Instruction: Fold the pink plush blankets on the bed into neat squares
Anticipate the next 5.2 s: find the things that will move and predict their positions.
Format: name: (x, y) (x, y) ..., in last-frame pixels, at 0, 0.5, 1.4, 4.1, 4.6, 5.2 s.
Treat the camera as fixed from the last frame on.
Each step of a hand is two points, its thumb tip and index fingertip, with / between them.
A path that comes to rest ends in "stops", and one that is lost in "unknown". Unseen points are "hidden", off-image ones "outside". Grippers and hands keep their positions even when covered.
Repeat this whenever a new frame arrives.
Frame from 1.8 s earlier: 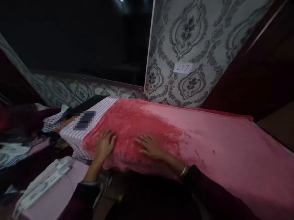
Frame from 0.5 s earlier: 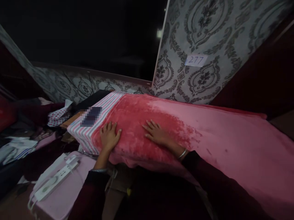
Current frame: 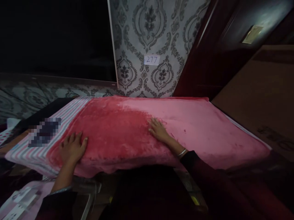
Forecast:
left hand: (86, 137)/(82, 132) (83, 135)/(79, 132) (136, 140)/(134, 132) (70, 140)/(75, 136) (67, 142)/(72, 136) (51, 125)/(61, 119)
right hand: (148, 130)/(146, 122) (158, 146)/(152, 137) (176, 133)/(174, 128) unknown

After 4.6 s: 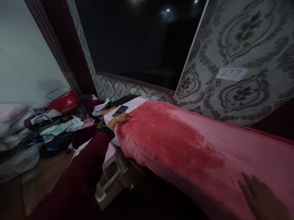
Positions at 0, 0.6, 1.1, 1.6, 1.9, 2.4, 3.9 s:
pink plush blanket: (207, 153) (205, 161) (209, 168) (206, 163) (206, 163) (207, 162) (208, 154)
left hand: (128, 120)/(132, 118) (127, 106)/(132, 104) (127, 91)/(130, 92) (128, 86)/(130, 85) (127, 88)/(129, 88) (129, 91)/(127, 90) (143, 92)/(141, 92)

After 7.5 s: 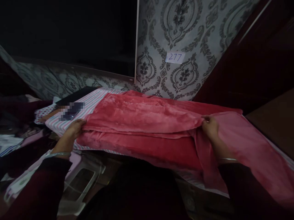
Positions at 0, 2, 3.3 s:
pink plush blanket: (177, 122) (164, 132) (161, 131)
left hand: (88, 123)/(85, 121) (91, 112)/(86, 112) (90, 113)/(87, 116)
right hand: (203, 120)/(200, 116) (172, 118)/(171, 113) (169, 111)/(169, 111)

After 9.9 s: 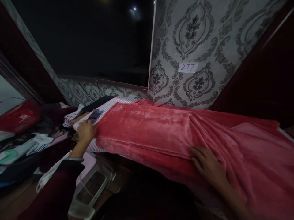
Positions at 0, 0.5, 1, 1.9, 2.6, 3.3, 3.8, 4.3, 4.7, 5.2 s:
pink plush blanket: (184, 134) (177, 132) (177, 132) hidden (165, 130) (166, 130) (165, 132) (160, 134) (152, 133) (154, 134)
left hand: (96, 125)/(95, 121) (126, 126)/(125, 120) (153, 122)/(152, 116) (158, 127)/(158, 121) (156, 125)/(157, 125) (171, 126)/(169, 124) (159, 136)/(156, 130) (157, 141)/(154, 134) (154, 142)/(152, 137) (154, 141)/(152, 138)
right hand: (194, 156)/(188, 148) (181, 155)/(178, 145) (213, 160)/(206, 150) unknown

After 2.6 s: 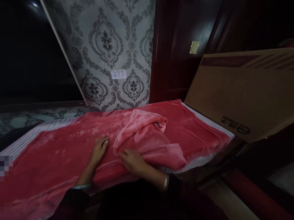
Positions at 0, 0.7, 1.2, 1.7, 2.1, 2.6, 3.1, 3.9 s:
pink plush blanket: (119, 141) (119, 141) (113, 146) (111, 150) (107, 151) (110, 150) (109, 141) (110, 141)
left hand: (107, 141)/(109, 140) (119, 136)/(119, 133) (106, 155)/(106, 148) (107, 160)/(106, 152) (106, 162)/(105, 157) (107, 162)/(107, 157) (99, 158)/(101, 154) (111, 141)/(112, 136)
right hand: (124, 160)/(119, 155) (180, 159)/(178, 158) (177, 125)/(177, 123) (149, 102)/(147, 101) (124, 119)/(125, 120) (126, 120)/(127, 121) (152, 91)/(153, 91) (185, 109)/(185, 105)

